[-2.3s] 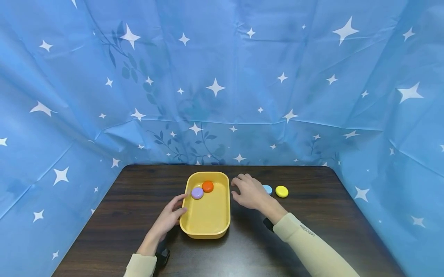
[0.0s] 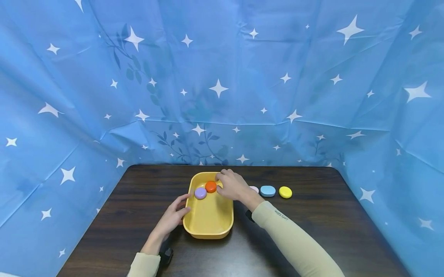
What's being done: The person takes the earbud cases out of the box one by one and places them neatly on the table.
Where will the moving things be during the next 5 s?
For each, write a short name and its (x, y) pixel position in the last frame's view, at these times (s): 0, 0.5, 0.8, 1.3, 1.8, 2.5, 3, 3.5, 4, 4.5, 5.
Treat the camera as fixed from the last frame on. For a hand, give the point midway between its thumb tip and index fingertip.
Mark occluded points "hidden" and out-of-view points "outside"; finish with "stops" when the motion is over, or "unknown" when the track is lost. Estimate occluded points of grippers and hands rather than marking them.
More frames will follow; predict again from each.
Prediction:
orange earbud case: (211, 186) (211, 186) (211, 186) (209, 187) (208, 189) (208, 191) (208, 193) (209, 193) stops
right hand: (220, 185) (215, 185) (213, 186) (210, 190) (210, 194) (210, 196) stops

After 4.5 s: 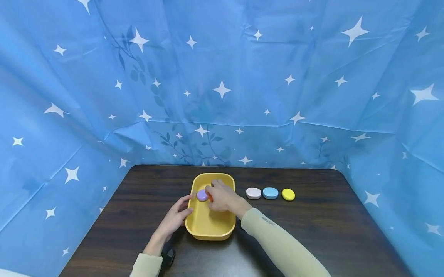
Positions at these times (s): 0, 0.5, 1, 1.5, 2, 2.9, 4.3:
orange earbud case: (211, 198) (212, 198) (216, 198) (220, 199) (227, 199) (237, 199) (256, 193)
right hand: (211, 201) (212, 200) (216, 201) (221, 202) (227, 202) (237, 200) (256, 195)

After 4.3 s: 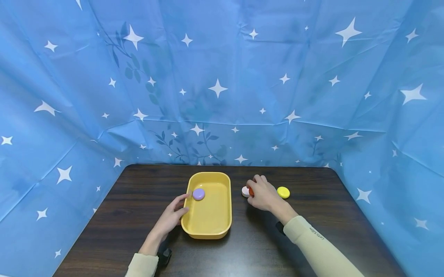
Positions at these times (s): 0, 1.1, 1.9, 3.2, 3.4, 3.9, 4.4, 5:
orange earbud case: (252, 192) (265, 186) (275, 184) (290, 183) (291, 185) (294, 189) stops
right hand: (252, 194) (266, 189) (276, 187) (291, 186) (292, 188) (296, 192) stops

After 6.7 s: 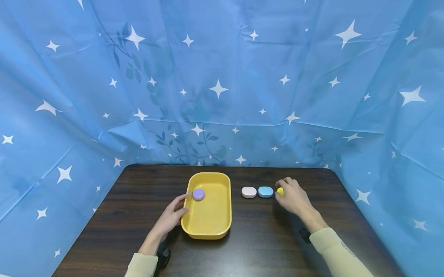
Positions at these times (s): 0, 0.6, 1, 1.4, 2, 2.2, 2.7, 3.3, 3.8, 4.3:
right hand: (280, 191) (270, 196) (265, 198) (259, 198) (252, 198) (249, 198) (243, 196) (238, 193) (232, 189) (225, 188)

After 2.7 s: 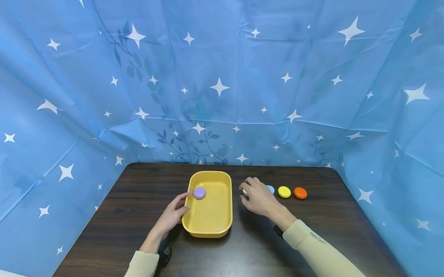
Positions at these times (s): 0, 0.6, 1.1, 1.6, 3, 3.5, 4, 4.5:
right hand: (244, 195) (239, 191) (233, 188) (226, 187) (210, 191) (206, 191) (204, 193) (201, 189)

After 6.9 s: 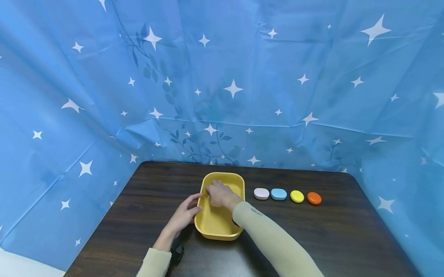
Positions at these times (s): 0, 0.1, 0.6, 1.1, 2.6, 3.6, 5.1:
purple earbud case: hidden hidden hidden hidden (227, 195) (237, 196) (261, 195)
right hand: (212, 199) (213, 199) (211, 196) (211, 193) (228, 194) (238, 198) (262, 195)

